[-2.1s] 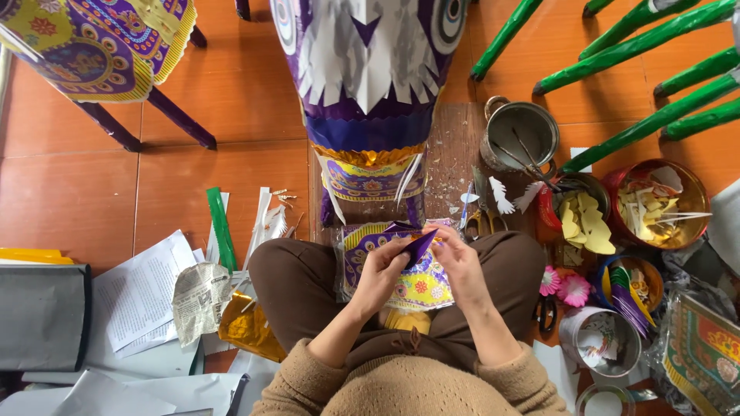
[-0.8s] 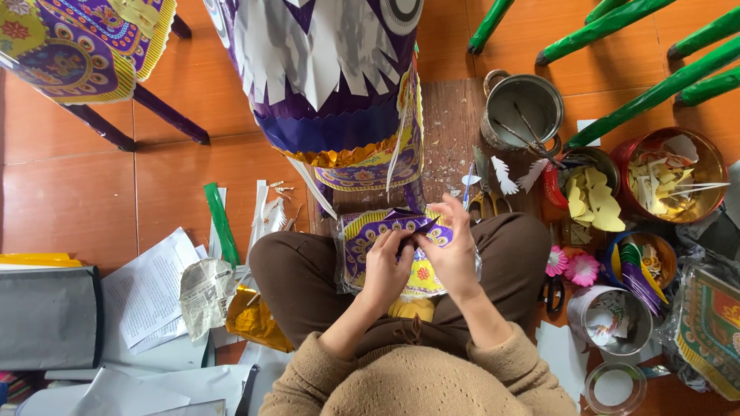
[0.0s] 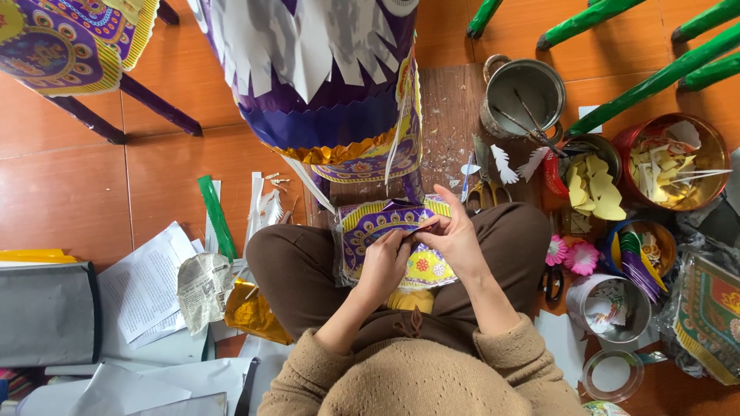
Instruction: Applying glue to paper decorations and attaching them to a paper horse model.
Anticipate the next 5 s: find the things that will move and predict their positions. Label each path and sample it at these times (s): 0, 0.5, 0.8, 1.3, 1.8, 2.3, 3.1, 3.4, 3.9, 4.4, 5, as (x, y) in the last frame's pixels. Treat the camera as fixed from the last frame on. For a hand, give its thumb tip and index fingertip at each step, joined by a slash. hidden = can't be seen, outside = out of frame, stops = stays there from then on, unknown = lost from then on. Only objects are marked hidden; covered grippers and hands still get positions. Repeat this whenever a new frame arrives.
purple and gold paper ear: (419, 230) (409, 242) (413, 259) (378, 239) (374, 217) (383, 234) (393, 235) (384, 222) (374, 206) (357, 210) (361, 219)
purple and gold paper ear: (402, 203) (402, 203) (402, 203) (392, 208) (389, 218) (391, 241) (397, 238) (389, 225) (380, 207) (364, 212) (365, 221)
thin glue stick: (520, 126) (520, 126) (520, 126) (520, 126) (520, 126) (529, 103) (500, 132) (499, 132) (440, 235) (423, 237) (419, 232)
left hand: (406, 241)/(411, 238) (403, 250)/(404, 243) (416, 269)/(414, 249) (373, 267)/(382, 264) (386, 251)/(388, 226) (391, 255)/(389, 248) (396, 244)/(396, 249) (391, 235)/(390, 242) (375, 215)/(389, 217) (363, 219)/(364, 235) (360, 229)/(371, 237)
right hand: (414, 238)/(440, 183) (419, 236)/(440, 187) (429, 249)/(439, 206) (394, 219)/(392, 205) (401, 237)/(388, 233) (517, 134)/(514, 131) (499, 152)/(492, 149) (498, 153)/(486, 149) (475, 257)/(460, 242) (463, 257)/(451, 246) (464, 241)/(455, 238)

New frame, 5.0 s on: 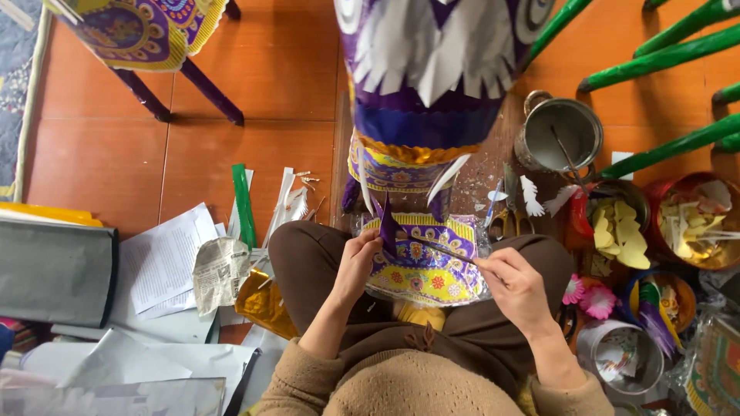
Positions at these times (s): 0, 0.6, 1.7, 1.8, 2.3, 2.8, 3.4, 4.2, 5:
purple and gold paper ear: (387, 229) (387, 220) (422, 214) (396, 211) outside hidden outside hidden outside
purple and gold paper ear: (391, 231) (392, 220) (462, 205) (508, 181) hidden hidden outside outside outside
thin glue stick: (442, 250) (441, 243) (559, 152) stops
left hand: (385, 238)/(395, 247) (380, 236)/(383, 246) (415, 248)/(429, 228) (395, 233)/(395, 227) outside unknown
right hand: (482, 266)/(473, 261) (475, 271)/(468, 262) (449, 234)/(450, 228) (486, 213)/(485, 209) outside outside outside outside outside

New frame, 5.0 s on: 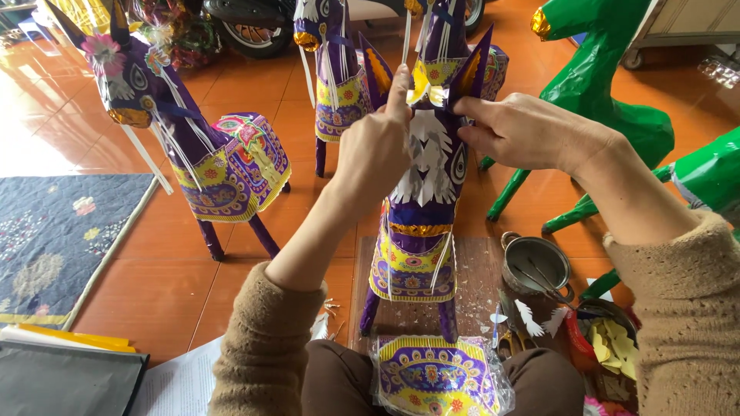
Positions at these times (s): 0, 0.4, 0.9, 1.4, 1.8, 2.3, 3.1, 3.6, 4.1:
pink paper flower: hidden hidden hidden (599, 415) (599, 415) outside (558, 392) (499, 360) (519, 385)
pink paper flower: hidden hidden hidden hidden hidden hidden hidden (575, 369) (530, 396)
left hand: (390, 132)/(398, 67) (398, 94)/(414, 50) (456, 85)/(466, 28) unknown
right hand: (462, 133)/(456, 117) (459, 140)/(458, 128) (453, 140)/(453, 120) (505, 159)/(497, 127) (615, 364)/(617, 366) outside (565, 398)/(564, 397) (578, 382)/(575, 383) (520, 382)/(514, 383)

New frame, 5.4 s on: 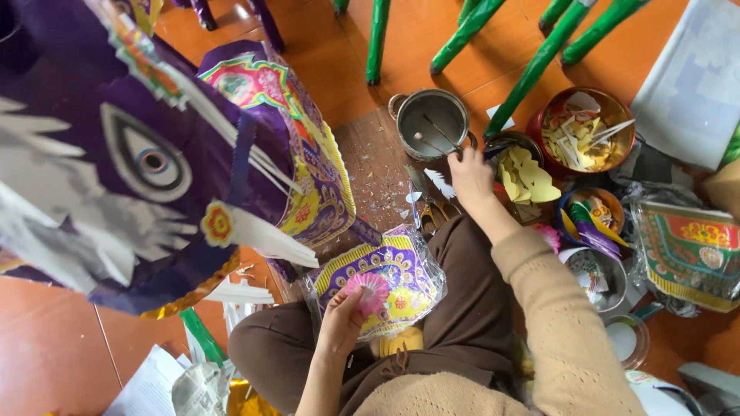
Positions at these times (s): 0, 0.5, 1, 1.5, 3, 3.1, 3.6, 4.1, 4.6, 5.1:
thin glue stick: (437, 148) (417, 172) (405, 277) (413, 284) (444, 152) stops
pink paper flower: (368, 292) (362, 284) (360, 274) (360, 271) (380, 286) (380, 286) (379, 288) (380, 291) (388, 290) (414, 296)
small orange and white paper flower: hidden hidden hidden hidden hidden hidden hidden hidden (581, 273) (500, 250)
left hand: (360, 290)/(361, 289) (353, 284)/(357, 277) (347, 276)/(352, 267) (344, 274)/(352, 269) (372, 284)/(377, 281) (372, 283)/(377, 280) (370, 285)/(374, 279) (373, 287)/(376, 282) (380, 287)/(386, 281) (416, 295)/(432, 289)
right hand: (458, 165)/(455, 157) (427, 190)/(418, 191) (443, 285)/(428, 276) (442, 299)/(434, 292) (618, 253)/(609, 258) (594, 261)/(588, 265) (590, 292)/(582, 279) (573, 285)/(576, 278) (581, 273)/(578, 265) (497, 250)/(494, 251)

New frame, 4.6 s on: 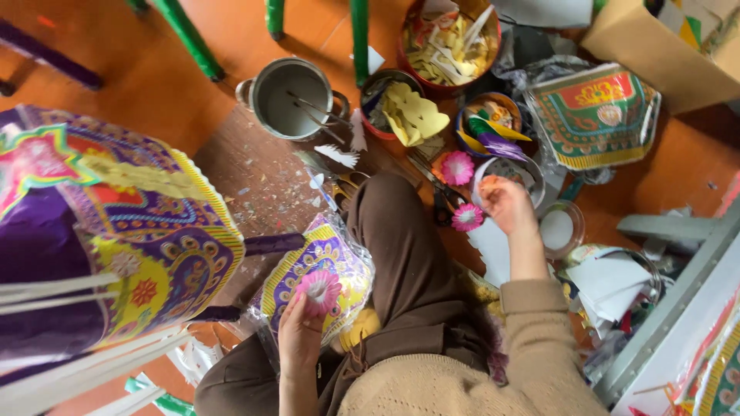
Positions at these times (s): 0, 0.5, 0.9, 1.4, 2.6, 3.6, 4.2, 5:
pink paper flower: (318, 291) (320, 303) (357, 284) (369, 281) (303, 292) (294, 307) (265, 328) (259, 330)
small orange and white paper flower: (491, 188) (394, 212) (376, 247) (391, 208) (306, 289) (296, 308) (266, 329) (259, 332)
plastic packet of purple and yellow patterned paper: (316, 281) (316, 281) (316, 281) (316, 281) (316, 281) (316, 281) (332, 284) (332, 300)
left hand: (305, 295)/(312, 284) (318, 304)/(335, 288) (348, 282)/(362, 271) (362, 273)/(377, 257) (299, 291)/(303, 283) (297, 318)/(274, 297) (271, 327)/(250, 313) (264, 327)/(249, 316)
right hand: (492, 188)/(486, 182) (391, 213)/(390, 215) (369, 250)/(377, 250) (403, 209)/(398, 206) (327, 289)/(308, 292) (318, 294)/(312, 287) (337, 348)/(328, 352) (326, 381)/(359, 372)

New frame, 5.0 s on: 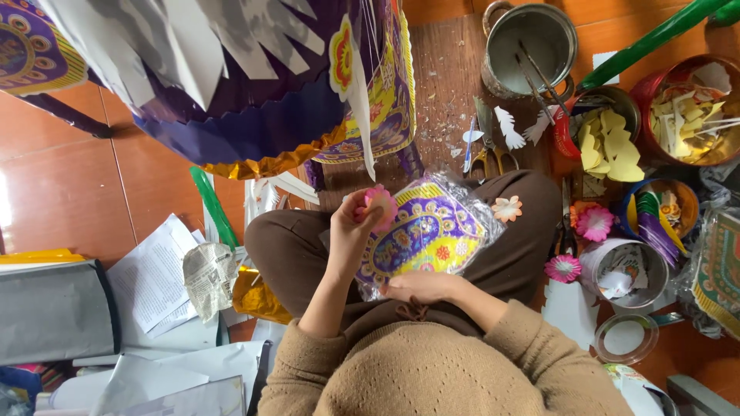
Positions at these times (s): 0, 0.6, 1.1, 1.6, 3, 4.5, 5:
pink paper flower: (377, 209) (376, 208) (404, 215) (415, 204) (411, 194) (403, 204) (403, 204)
small orange and white paper flower: (376, 210) (375, 209) (405, 217) (416, 204) (417, 193) (404, 205) (403, 204)
left hand: (385, 211)/(376, 192) (381, 210)/(373, 193) (411, 217)/(402, 192) (413, 211)/(407, 190) (403, 195)/(409, 190) (395, 201)/(400, 204) (393, 199)/(398, 203)
right hand: (380, 290)/(399, 304) (363, 289)/(364, 283) (414, 211)/(406, 201) (408, 212)/(413, 204) (442, 209)/(415, 197) (592, 129)/(596, 132) (594, 135)/(595, 131)

